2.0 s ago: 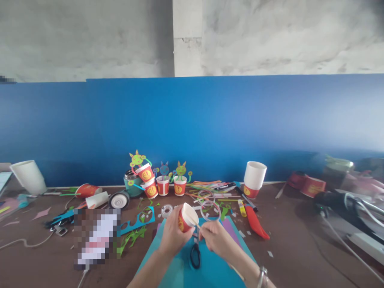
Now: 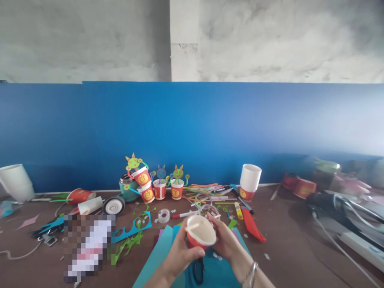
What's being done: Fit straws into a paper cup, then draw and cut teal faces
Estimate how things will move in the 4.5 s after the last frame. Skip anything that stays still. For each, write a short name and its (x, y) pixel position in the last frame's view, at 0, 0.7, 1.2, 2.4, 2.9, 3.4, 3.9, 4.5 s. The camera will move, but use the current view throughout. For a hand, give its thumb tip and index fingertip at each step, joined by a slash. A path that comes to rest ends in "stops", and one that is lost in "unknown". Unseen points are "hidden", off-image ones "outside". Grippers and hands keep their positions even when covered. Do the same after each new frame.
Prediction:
red and white paper cup: (200, 233) (188, 226) (187, 228) (187, 230) (186, 230) (188, 231) (187, 226) hidden
thin wooden stick: hidden (209, 215) (209, 218) (208, 219) (207, 219) (197, 226) (183, 229) (205, 216)
left hand: (206, 255)/(202, 221) (197, 238)/(187, 214) (198, 241)/(188, 214) (198, 240)/(190, 219) (198, 239)/(191, 223) (201, 245)/(194, 222) (199, 239)/(194, 222) unknown

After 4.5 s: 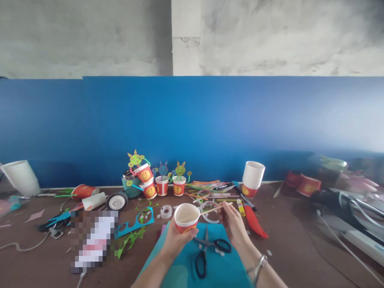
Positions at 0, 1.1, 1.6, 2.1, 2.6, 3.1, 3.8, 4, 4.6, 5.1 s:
red and white paper cup: hidden (191, 230) (187, 224) (191, 223) (192, 222) (180, 220) (187, 224) (188, 225) (188, 226) (189, 231)
thin wooden stick: (208, 212) (208, 218) (205, 216) (187, 224) (195, 221) (231, 225) (218, 248) (219, 249) (221, 248) (227, 245)
right hand: (221, 202)/(219, 206) (229, 199)/(225, 207) (225, 201)/(221, 206) (209, 208)/(208, 219) (213, 206)/(214, 212) (236, 200)/(237, 209) (198, 220)/(203, 228) (198, 223)/(205, 228) (198, 220)/(202, 225) (200, 223)/(201, 222)

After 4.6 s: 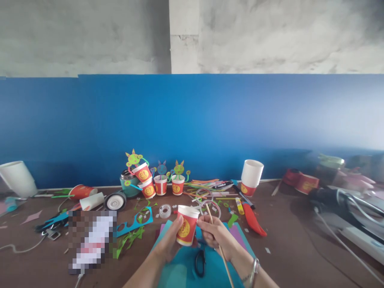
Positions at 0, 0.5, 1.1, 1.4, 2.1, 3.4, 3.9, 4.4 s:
red and white paper cup: (187, 226) (188, 230) (189, 232) (188, 233) (188, 231) (188, 230) (186, 216) (187, 219)
thin wooden stick: (220, 246) (226, 244) (228, 247) (228, 249) (225, 248) (225, 244) (232, 234) (217, 211)
left hand: (183, 215)/(194, 224) (185, 214)/(199, 233) (186, 215)/(200, 239) (185, 214)/(201, 237) (185, 214)/(201, 235) (184, 213)/(200, 236) (191, 223)/(187, 209) (191, 224)/(183, 205)
right hand: (197, 219)/(200, 224) (198, 222)/(199, 221) (199, 230)/(200, 233) (200, 229)/(202, 238) (195, 233)/(198, 234) (198, 224)/(201, 230) (228, 200)/(225, 208) (227, 196)/(222, 210)

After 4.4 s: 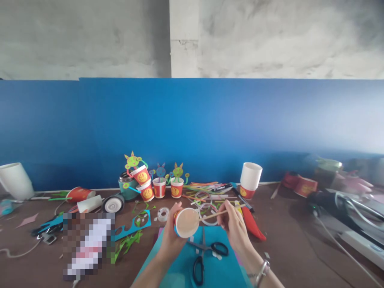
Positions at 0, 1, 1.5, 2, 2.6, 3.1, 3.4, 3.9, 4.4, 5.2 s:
red and white paper cup: (186, 222) (184, 225) (191, 226) (190, 222) (187, 216) (172, 209) (175, 210) (184, 216) (190, 222) (191, 222)
thin wooden stick: (216, 214) (210, 218) (201, 224) (184, 229) (181, 240) (189, 249) (212, 224) (203, 223) stops
left hand: (189, 228)/(181, 208) (190, 228)/(180, 208) (196, 232)/(189, 215) (195, 234)/(189, 213) (189, 225)/(180, 205) (178, 214)/(167, 204) (178, 216)/(167, 204) (188, 224)/(178, 210) (193, 234)/(188, 215) (197, 235)/(188, 214)
right hand: (226, 200)/(221, 214) (221, 203)/(216, 218) (214, 206)/(209, 217) (211, 206)/(209, 210) (204, 217)/(202, 212) (188, 278)/outside (211, 218)/(208, 226) (197, 221)/(196, 214) (193, 232)/(196, 235) (194, 233)/(193, 236)

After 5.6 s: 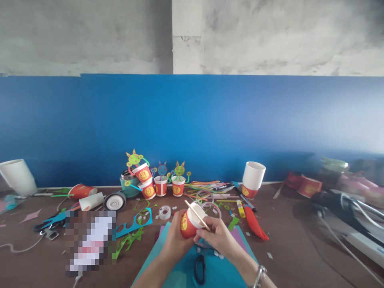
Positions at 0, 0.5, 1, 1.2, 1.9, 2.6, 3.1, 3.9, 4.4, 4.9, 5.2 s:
red and white paper cup: (193, 222) (191, 217) (195, 221) (192, 220) (193, 219) (193, 218) (196, 224) (185, 218) (189, 223) (173, 212) (170, 211)
thin wooden stick: (206, 226) (212, 214) (237, 207) (233, 207) (213, 221) (211, 227) (196, 220) (212, 213) (192, 222) (215, 209) (221, 200)
left hand: (198, 234)/(190, 213) (193, 230)/(186, 210) (195, 234)/(189, 211) (194, 233)/(186, 210) (188, 230)/(187, 209) (188, 230)/(187, 209) (200, 239)/(194, 216) (194, 230)/(187, 211) (199, 235)/(195, 219) (173, 207)/(176, 206) (167, 204)/(173, 204)
right hand: (195, 230)/(196, 234) (207, 212)/(201, 213) (227, 201)/(224, 205) (226, 201)/(222, 204) (209, 222)/(201, 222) (209, 230)/(200, 224) (212, 206)/(209, 219) (223, 201)/(223, 209) (212, 207)/(208, 214) (216, 213)/(217, 215) (219, 256)/(202, 236)

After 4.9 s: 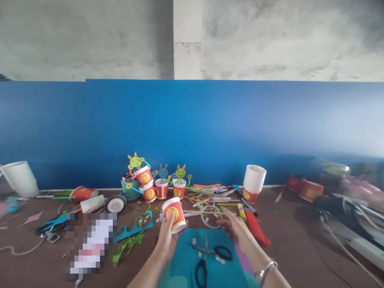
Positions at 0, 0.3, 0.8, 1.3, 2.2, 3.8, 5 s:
red and white paper cup: (174, 215) (171, 214) (170, 214) (174, 214) (174, 214) hidden (182, 217)
thin wooden stick: (216, 213) (222, 203) stops
black-handled scissors: (208, 255) (204, 257) (196, 245) (189, 234) (197, 225) (196, 252) (206, 237)
right hand: (217, 216)/(218, 219) (220, 261)/(203, 241) (204, 244)/(193, 228) (200, 239)/(185, 226) (195, 233)/(190, 239) (193, 268)/(193, 232) (205, 215)/(203, 214)

